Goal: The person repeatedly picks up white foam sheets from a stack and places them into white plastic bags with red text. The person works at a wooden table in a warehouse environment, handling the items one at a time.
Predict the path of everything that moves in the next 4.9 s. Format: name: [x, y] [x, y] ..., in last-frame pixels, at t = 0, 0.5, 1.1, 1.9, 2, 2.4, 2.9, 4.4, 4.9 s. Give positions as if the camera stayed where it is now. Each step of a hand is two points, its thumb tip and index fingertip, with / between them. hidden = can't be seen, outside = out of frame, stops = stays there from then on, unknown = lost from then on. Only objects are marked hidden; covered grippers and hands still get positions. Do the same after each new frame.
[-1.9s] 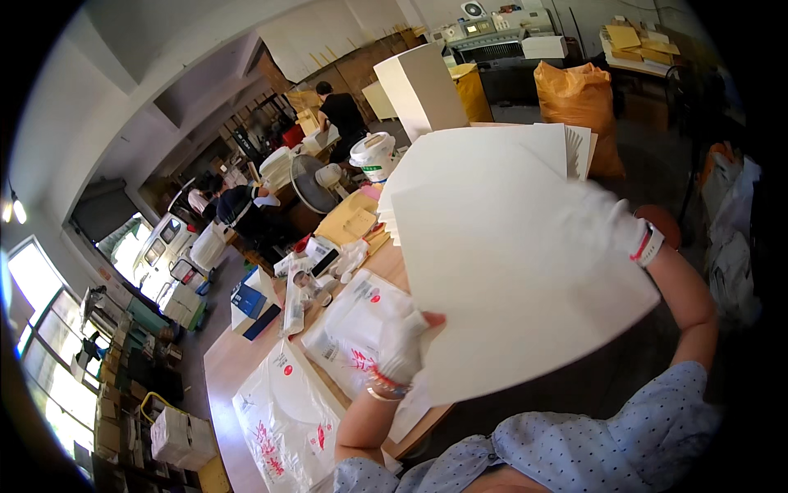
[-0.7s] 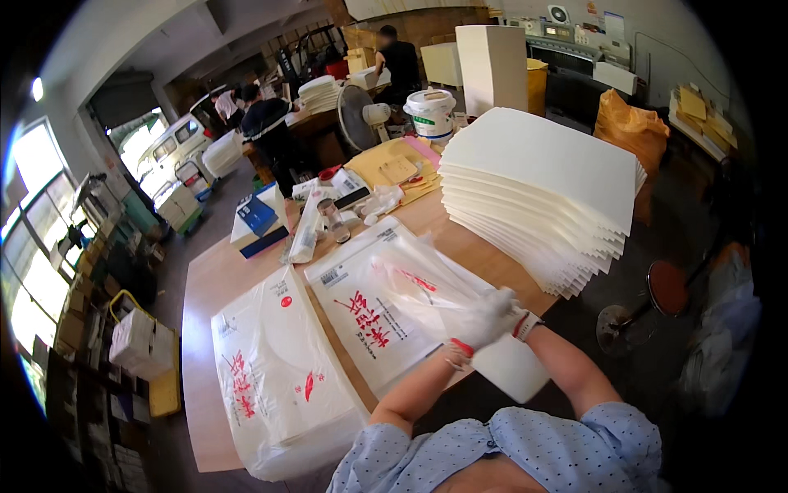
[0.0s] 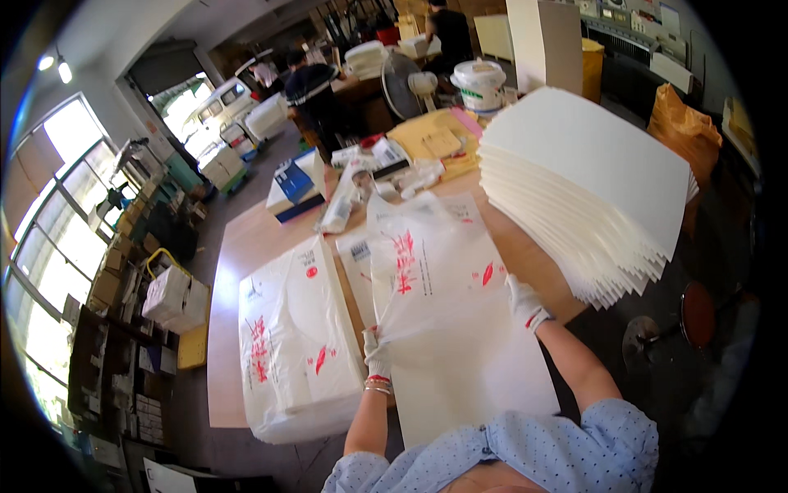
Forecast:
white foam sheet: [456, 339] [467, 341] [463, 326] [305, 342] stops
white plastic bag with red text: [433, 269] [460, 331] [462, 328] [304, 345] stops
white foam sheet: [591, 158] [591, 158] [591, 158] [591, 158] [591, 158] [591, 158] [591, 158] [601, 186] [586, 264]
white plastic bag with red text: [356, 265] [356, 265] [356, 265] [356, 265] [356, 265] [425, 284] [427, 281] [432, 297] [432, 297]
left hand: [382, 335]/[379, 328] [409, 420]/[405, 418] [415, 418]/[414, 419] [297, 434]/[298, 428] [369, 431]/[369, 427] [451, 335]/[447, 334] [413, 298]/[416, 302] [587, 257]/[598, 258] [537, 378]/[542, 340]
right hand: [508, 287]/[513, 287] [545, 351]/[551, 350] [545, 365]/[544, 361] [389, 414]/[389, 417] [426, 415]/[426, 416] [507, 382]/[505, 382] [461, 321]/[466, 316] [647, 268]/[646, 257] [593, 336]/[597, 318]

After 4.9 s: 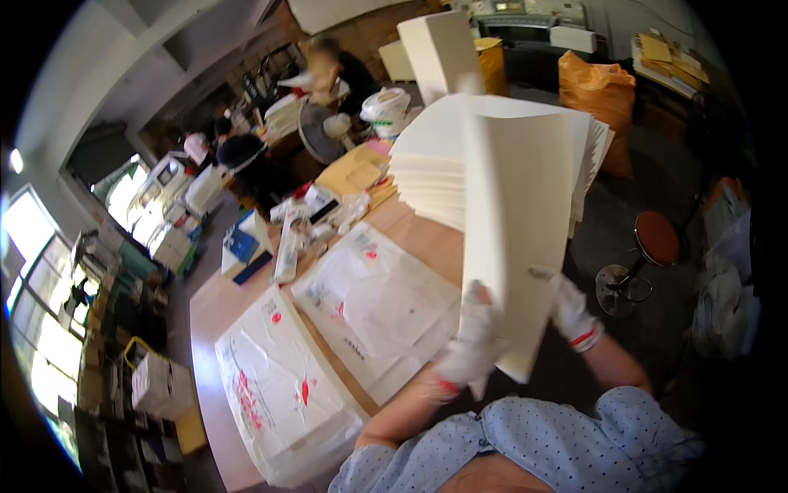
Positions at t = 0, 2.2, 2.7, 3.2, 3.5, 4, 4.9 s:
white foam sheet: [515, 234] [424, 333] [409, 328] [278, 379] stops
white plastic bag with red text: [376, 308] [423, 331] [409, 330] [278, 383] [282, 377] stops
white plastic bag with red text: hidden [335, 275] [335, 275] [335, 275] [335, 275] [382, 296] [372, 290]
left hand: [495, 340]/[487, 306] [423, 430]/[411, 430] [383, 415]/[388, 417] [243, 464]/[243, 461] [387, 438]/[386, 436] [422, 345]/[414, 344] [394, 325]/[396, 332]
right hand: [536, 287]/[535, 271] [526, 351]/[532, 351] [497, 351]/[492, 348] [352, 421]/[356, 426] [425, 412]/[428, 413] [478, 364]/[478, 367] [416, 336]/[412, 342]

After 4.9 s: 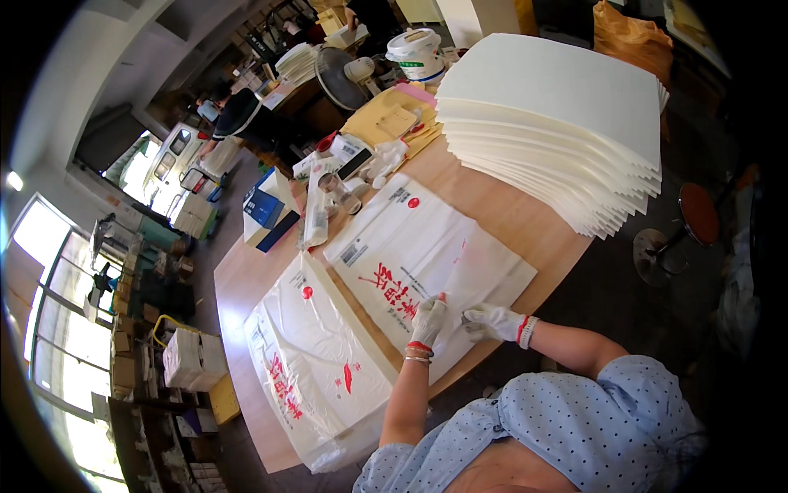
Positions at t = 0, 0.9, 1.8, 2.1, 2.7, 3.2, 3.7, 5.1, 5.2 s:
white foam sheet: [554, 89] [554, 89] [573, 227] [571, 207] [498, 280] [467, 285] [476, 317] [322, 371] [323, 366]
white plastic bag with red text: [425, 265] [447, 278] [502, 348] [502, 348] [433, 287] [422, 264] [461, 289] [324, 378] [326, 371]
left hand: [444, 298]/[445, 303] [427, 275]/[395, 249] [531, 289]/[533, 257] [582, 339]/[572, 290] [416, 226]/[416, 215] [482, 309]/[479, 291] [433, 381]/[422, 375] [351, 459]/[346, 455] [415, 438]/[409, 436]
right hand: [470, 311]/[464, 315] [554, 278]/[548, 268] [678, 195]/[667, 197] [597, 288]/[592, 268] [563, 323]/[563, 317] [515, 239]/[513, 225] [552, 291]/[543, 259] [425, 406]/[423, 405] [463, 392]/[460, 393]

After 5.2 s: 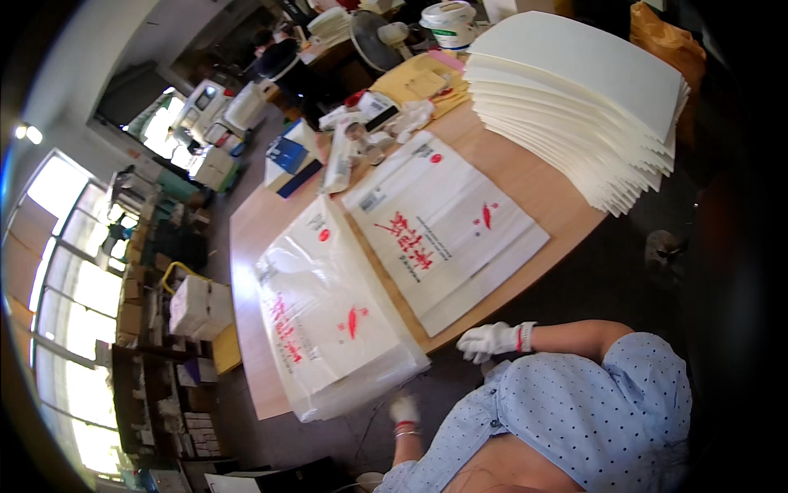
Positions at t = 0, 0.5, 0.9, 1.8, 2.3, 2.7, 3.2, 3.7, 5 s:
white foam sheet: [579, 69] [579, 69] [579, 69] [579, 69] [647, 109] [630, 191] [634, 177] [524, 248] [489, 254]
white plastic bag with red text: [443, 228] [447, 215] [448, 209] [478, 225] [460, 237] [460, 237] [471, 239] [475, 209] [487, 258]
left hand: [409, 395]/[404, 393] [475, 267]/[474, 271] [446, 236]/[447, 238] [443, 219]/[424, 193] [585, 173]/[595, 172] [571, 266]/[571, 230] [445, 198]/[437, 186] [566, 253]/[565, 224] [462, 376]/[461, 374]
right hand: [464, 347]/[461, 349] [542, 308]/[538, 308] [472, 246]/[472, 251] [647, 153]/[652, 112] [651, 202]/[640, 183] [669, 227]/[656, 211] [634, 285]/[636, 270] [551, 251]/[551, 235] [576, 295]/[572, 270]

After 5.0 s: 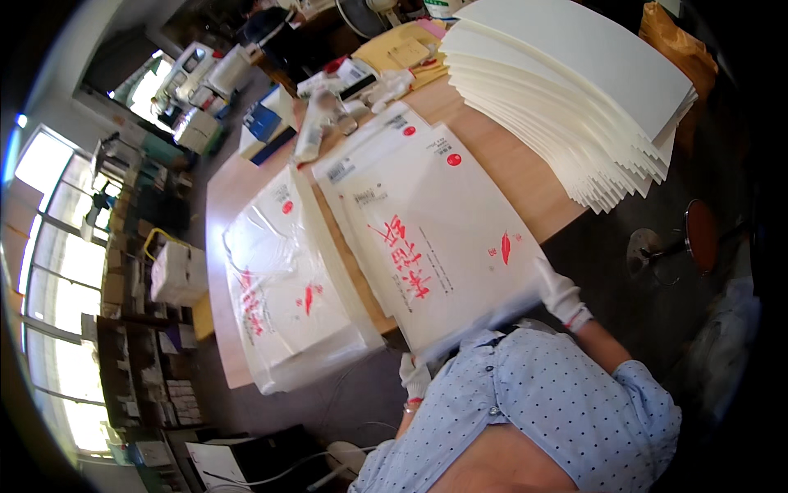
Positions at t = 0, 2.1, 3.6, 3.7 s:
white foam sheet: [449, 240] [275, 275] stops
white plastic bag with red text: [449, 243] [277, 280] stops
white foam sheet: [579, 59] [579, 59] [577, 195] [575, 192]
white plastic bag with red text: [363, 160] [413, 191] [406, 179] [406, 179]
left hand: [420, 359]/[420, 357] [377, 200]/[384, 207] [488, 224]/[509, 191] [494, 248]/[516, 206]
right hand: [542, 290]/[541, 263] [458, 235]/[462, 230] [661, 219]/[661, 204] [652, 226]/[654, 214]

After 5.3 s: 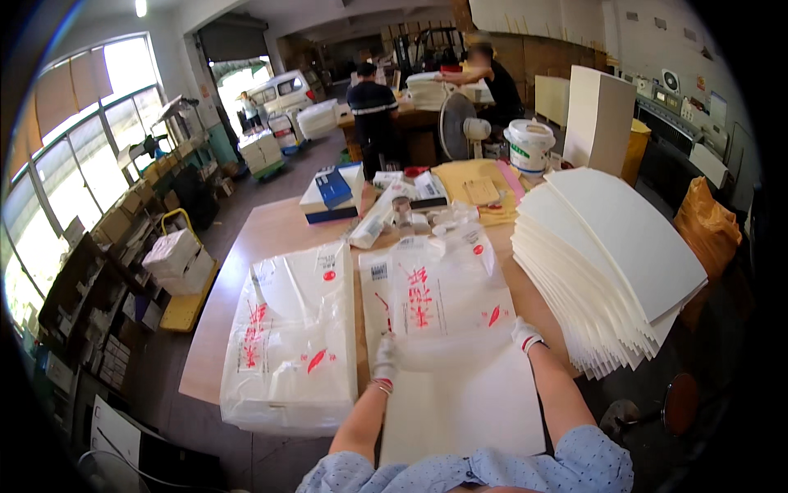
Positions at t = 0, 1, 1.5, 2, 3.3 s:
white foam sheet: [456, 364] [451, 363] [317, 325] [310, 330] [310, 330]
white plastic bag with red text: [446, 296] [452, 366] [317, 330] [311, 334] [311, 334]
white plastic bag with red text: [374, 290] [374, 290] [374, 290] [374, 290] [441, 321]
left hand: [388, 335]/[394, 334] [379, 445]/[380, 444] [213, 386]/[217, 384] [383, 435]/[383, 435] [441, 294]/[439, 273]
right hand: [514, 328]/[518, 318] [536, 431]/[535, 420] [382, 391]/[377, 392] [436, 434]/[434, 435] [458, 357]/[457, 350]

